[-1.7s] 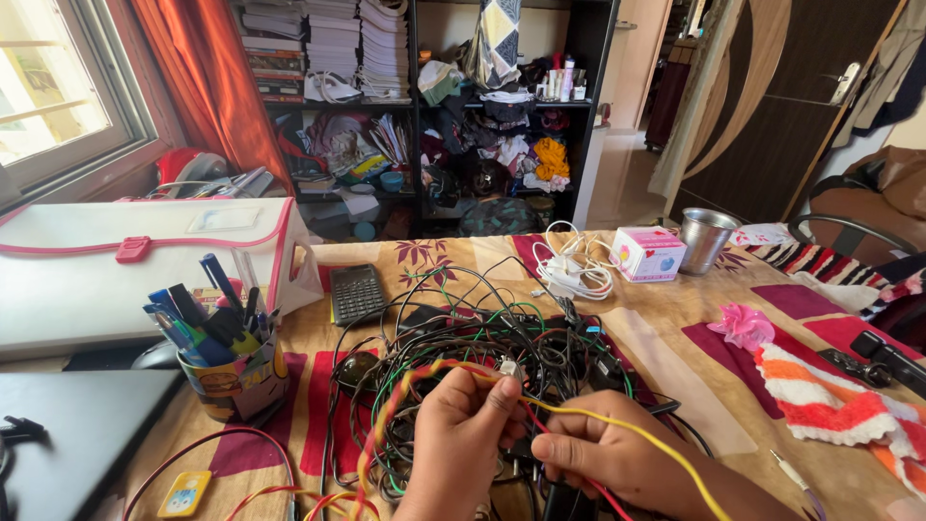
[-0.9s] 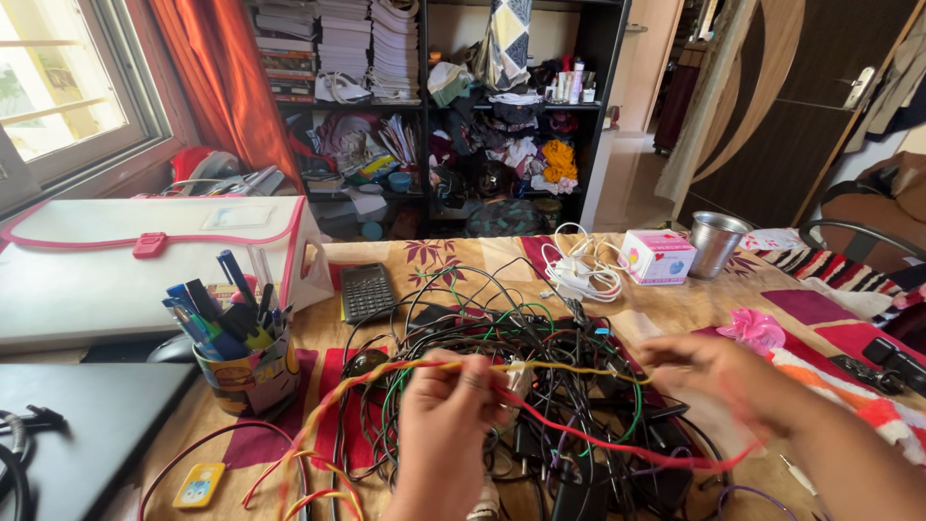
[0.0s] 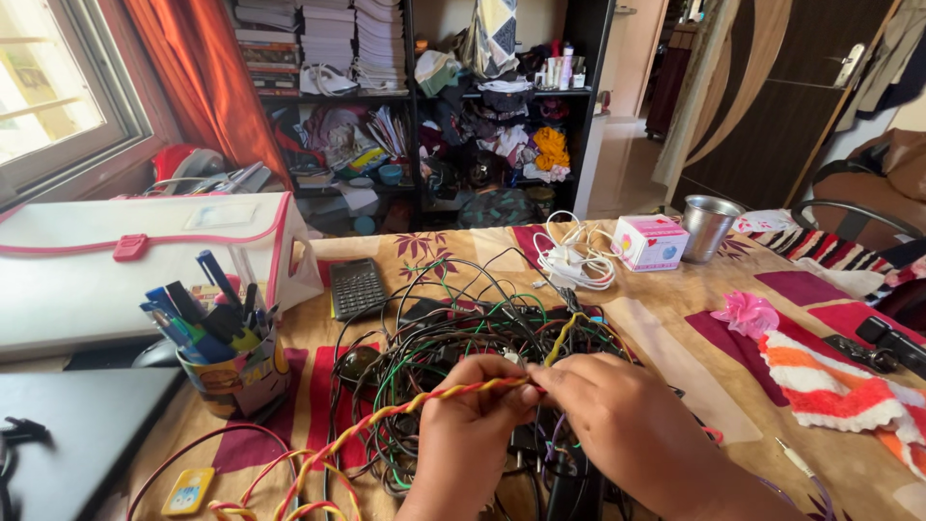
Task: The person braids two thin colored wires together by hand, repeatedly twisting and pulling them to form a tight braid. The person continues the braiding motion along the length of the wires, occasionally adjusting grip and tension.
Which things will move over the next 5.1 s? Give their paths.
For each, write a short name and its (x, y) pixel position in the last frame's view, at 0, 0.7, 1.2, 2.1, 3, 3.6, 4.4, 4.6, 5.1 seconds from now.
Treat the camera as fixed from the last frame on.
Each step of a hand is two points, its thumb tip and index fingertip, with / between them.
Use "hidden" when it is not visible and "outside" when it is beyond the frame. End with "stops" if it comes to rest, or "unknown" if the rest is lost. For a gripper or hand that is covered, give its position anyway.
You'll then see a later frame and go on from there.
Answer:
red and yellow twisted wires: (420, 401) (404, 378) (396, 390) (382, 371) (400, 393) (405, 389) (400, 396) (376, 385) (359, 382)
left hand: (529, 391)/(521, 375) (480, 360)/(493, 366) (481, 355)/(484, 358) (473, 354)/(486, 364) (499, 358)/(503, 367) (514, 374)/(517, 372) (519, 379)/(504, 383) (501, 360)/(488, 373) (456, 348)/(445, 370)
right hand: (564, 405)/(540, 374) (611, 359)/(589, 349) (561, 426)/(541, 360) (583, 367)/(558, 345) (535, 387)/(518, 356) (544, 412)/(538, 412) (547, 470)/(569, 459) (566, 462)/(551, 440) (857, 322)/(732, 240)

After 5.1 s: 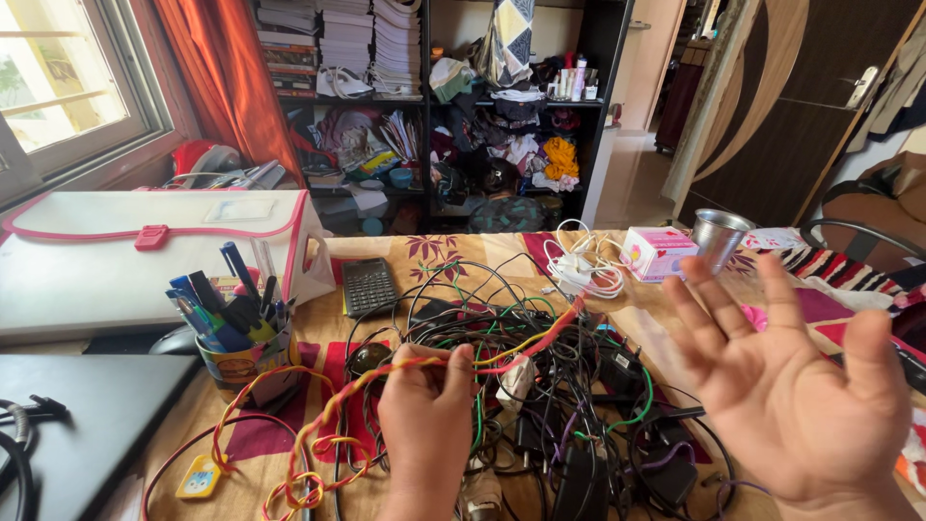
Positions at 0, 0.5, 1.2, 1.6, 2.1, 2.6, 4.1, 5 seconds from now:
red and yellow twisted wires: (369, 376) (391, 400) (406, 415) (405, 388) (411, 392) (410, 403) (388, 363) (399, 352)
left hand: (465, 347)/(454, 368) (478, 353)/(470, 369) (515, 372)/(505, 386) (537, 394)/(530, 390) (499, 370)/(492, 376) (500, 370)/(495, 376) (514, 378)/(508, 382) (478, 367)/(479, 369)
right hand: (865, 329)/(742, 248) (608, 400)/(633, 309) (554, 411)/(536, 385) (548, 404)/(542, 386) (601, 363)/(617, 355) (550, 402)/(546, 361) (547, 443)/(556, 368) (569, 395)/(594, 305)

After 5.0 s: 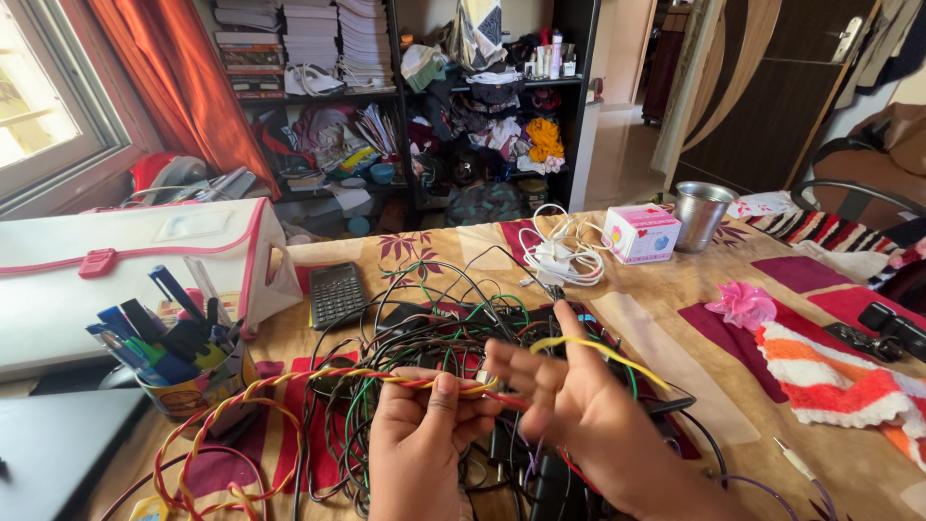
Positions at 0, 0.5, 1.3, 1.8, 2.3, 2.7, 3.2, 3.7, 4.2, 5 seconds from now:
red and yellow twisted wires: (347, 372) (358, 380) (368, 392) (368, 419) (347, 403) (370, 411) (385, 428) (380, 451) (376, 416) (381, 371)
left hand: (441, 378)/(443, 380) (498, 393)/(495, 386) (492, 396)/(489, 394) (487, 392)/(482, 407) (441, 373)/(436, 379) (496, 393)/(483, 400) (520, 405)/(515, 414) (534, 417)/(521, 414) (548, 437)/(544, 423) (492, 401)/(473, 391)
right hand: (530, 409)/(559, 302) (515, 418)/(563, 297) (610, 407)/(507, 369) (615, 352)/(569, 289) (601, 441)/(538, 353) (561, 454)/(518, 378) (534, 401)/(538, 401) (540, 395)/(544, 393) (572, 368)/(574, 363) (527, 427)/(532, 419)

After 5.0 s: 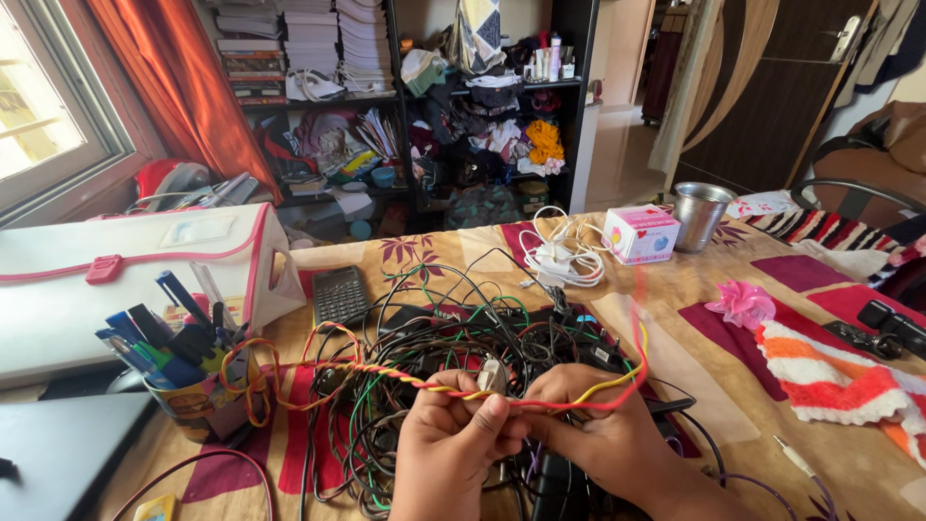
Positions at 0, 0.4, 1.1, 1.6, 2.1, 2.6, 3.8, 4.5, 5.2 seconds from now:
red and yellow twisted wires: (383, 370) (353, 399) (370, 397) (374, 411) (371, 420) (385, 432) (369, 443) (365, 405) (344, 399)
left hand: (493, 399)/(475, 389) (475, 383)/(456, 389) (523, 415)/(521, 412) (527, 413)/(521, 399) (520, 406)/(511, 408) (532, 419)/(537, 398) (502, 401)/(492, 409) (511, 421)/(509, 424) (482, 384)/(490, 376)
right hand: (528, 424)/(533, 417) (523, 448)/(511, 425) (559, 365)/(552, 377) (533, 383)/(538, 391) (541, 391)/(547, 387) (551, 367)/(557, 367) (526, 414)/(529, 407) (554, 434)/(536, 396) (531, 443)/(497, 393)

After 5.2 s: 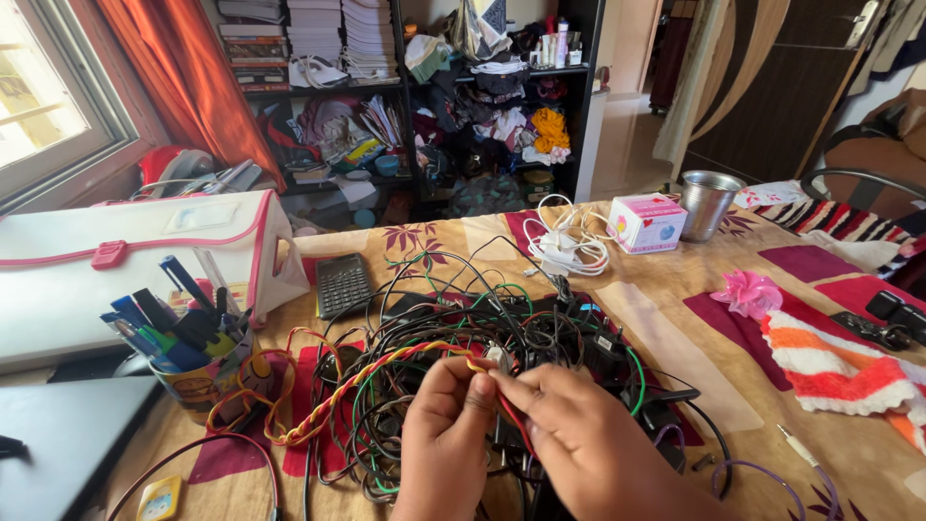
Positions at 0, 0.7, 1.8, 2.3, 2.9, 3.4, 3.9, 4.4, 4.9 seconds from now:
red and yellow twisted wires: (347, 386) (334, 399) (334, 407) (337, 418) (351, 426) (332, 414) (330, 434) (314, 408) (313, 406)
left hand: (485, 373)/(493, 366) (483, 375)/(489, 355) (499, 384)/(501, 372) (516, 387)/(509, 392) (534, 409)/(546, 365) (513, 392)/(525, 383) (515, 389)/(516, 385) (489, 374)/(496, 366) (500, 377)/(508, 373)
right hand: (534, 432)/(500, 382) (526, 410)/(508, 379) (525, 418)/(524, 404) (542, 411)/(526, 382) (555, 379)/(559, 367) (537, 404)/(529, 391) (543, 402)/(538, 385) (524, 420)/(518, 393) (531, 413)/(528, 397)

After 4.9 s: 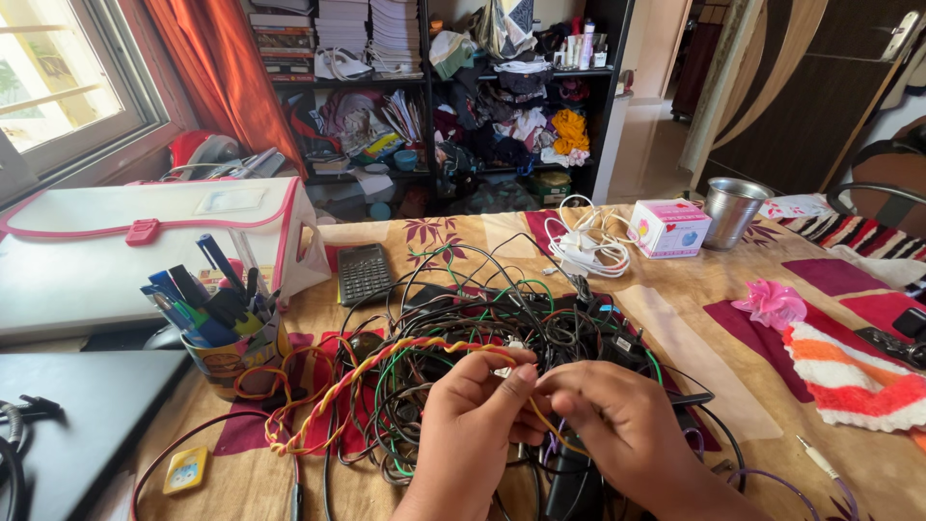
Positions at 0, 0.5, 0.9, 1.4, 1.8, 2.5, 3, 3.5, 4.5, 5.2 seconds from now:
red and yellow twisted wires: (340, 386) (342, 401) (361, 413) (350, 398) (358, 410) (363, 414) (436, 470) (393, 401) (441, 466) (413, 466)
left hand: (523, 368)/(530, 365) (515, 369)/(513, 385) (524, 376)/(523, 387) (499, 363)/(502, 374) (514, 376)/(517, 374) (516, 376)/(518, 363) (517, 387)/(497, 381) (538, 404)/(521, 394) (547, 395)/(545, 362) (528, 383)/(519, 383)
right hand: (553, 405)/(549, 390) (549, 412)/(534, 391) (554, 405)/(547, 390) (550, 419)/(548, 395) (542, 450)/(562, 440) (551, 411)/(544, 389) (525, 442)/(539, 427) (566, 390)/(554, 400) (548, 416)/(542, 423) (535, 448)/(512, 398)

